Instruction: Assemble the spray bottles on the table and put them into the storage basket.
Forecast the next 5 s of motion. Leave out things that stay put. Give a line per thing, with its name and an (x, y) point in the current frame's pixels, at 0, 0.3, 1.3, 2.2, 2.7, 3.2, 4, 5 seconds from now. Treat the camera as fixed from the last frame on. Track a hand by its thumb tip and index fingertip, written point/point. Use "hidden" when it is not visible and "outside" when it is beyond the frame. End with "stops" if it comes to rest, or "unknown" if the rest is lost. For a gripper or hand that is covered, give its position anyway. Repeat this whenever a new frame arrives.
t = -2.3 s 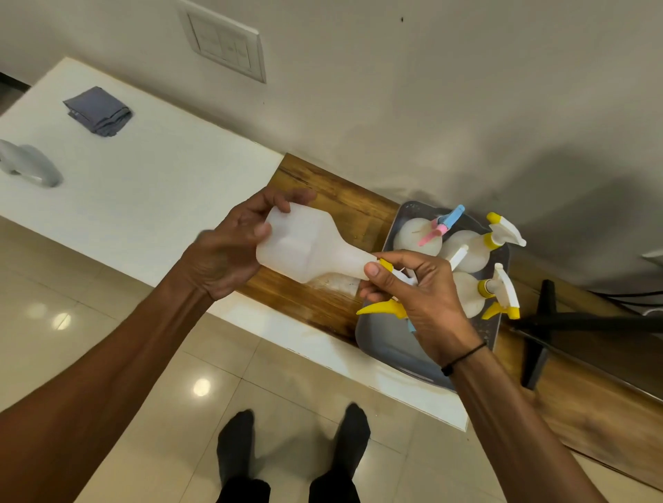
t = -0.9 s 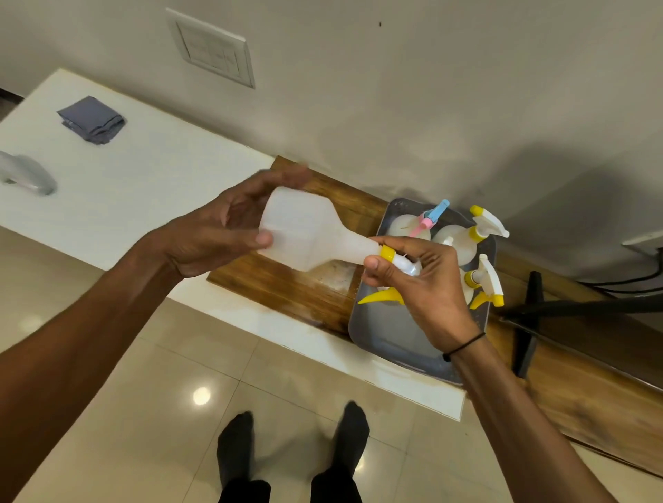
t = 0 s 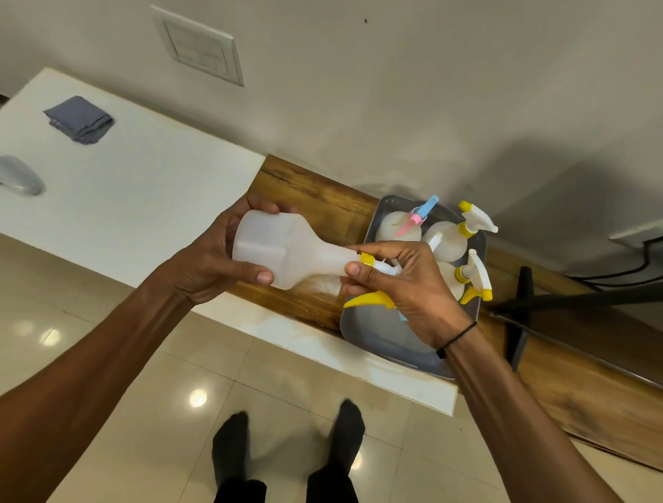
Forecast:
white spray bottle with yellow trigger and blue nozzle tip: (302, 254) (309, 251) (312, 245) (311, 244) (312, 253) (307, 251) (319, 265) (329, 249)
left hand: (267, 279)/(275, 217) (280, 257)/(301, 194) (265, 211)/(289, 228) (269, 275)/(287, 206) (271, 288)/(289, 214) (274, 260)/(285, 210) (292, 308)/(301, 216) (289, 243)/(309, 176)
right hand: (351, 268)/(346, 251) (350, 273)/(349, 253) (354, 263)/(358, 237) (361, 259)/(391, 209) (366, 276)/(383, 258) (375, 254)/(371, 265) (382, 249)/(384, 290) (397, 255)/(398, 255)

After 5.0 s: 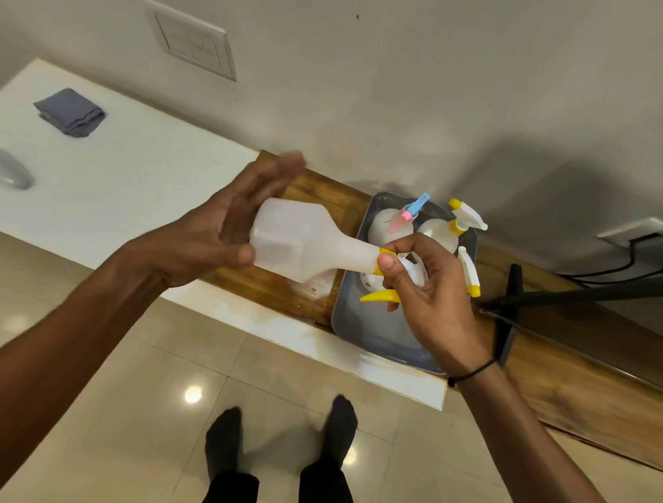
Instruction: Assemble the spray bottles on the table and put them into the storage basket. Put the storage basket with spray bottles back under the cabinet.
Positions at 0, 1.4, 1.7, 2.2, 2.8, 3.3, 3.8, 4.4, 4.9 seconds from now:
white spray bottle with yellow trigger and blue nozzle tip: (319, 245) (398, 318) (391, 318) (393, 318) (389, 314) (391, 367) (419, 455) outside outside
gray perforated plastic storage basket: (404, 284) (404, 284) (404, 284) (411, 284) (406, 284) (406, 329) (433, 406) outside outside
left hand: (276, 238)/(299, 172) (383, 355)/(369, 296) (354, 305)/(342, 287) (357, 283)/(347, 266) (357, 252)/(355, 235) (367, 271)/(362, 242) (381, 345)/(393, 304) (481, 466)/(498, 424) (454, 468)/(462, 424)
right hand: (384, 251)/(386, 252) (422, 332)/(426, 304) (414, 320)/(414, 303) (463, 367)/(476, 380) (391, 341)/(376, 338) (387, 405)/(380, 392) (425, 501)/(415, 481) outside outside

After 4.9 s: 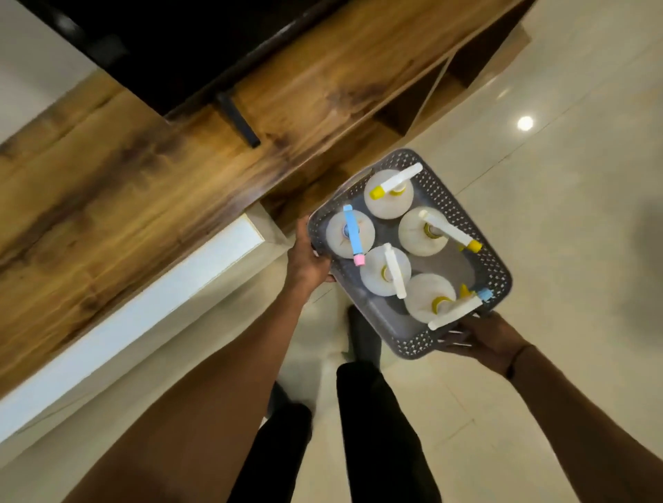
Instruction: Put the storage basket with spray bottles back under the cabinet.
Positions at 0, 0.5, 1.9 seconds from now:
white spray bottle with yellow trigger and blue nozzle tip: (433, 300) (392, 252) (312, 171)
gray perforated plastic storage basket: (408, 254) (378, 217) (314, 163)
left hand: (339, 255)/(314, 217) (319, 216)/(301, 200) (302, 209)/(304, 214)
right hand: (456, 317)/(446, 316) (412, 265)/(408, 260) (332, 191)/(324, 188)

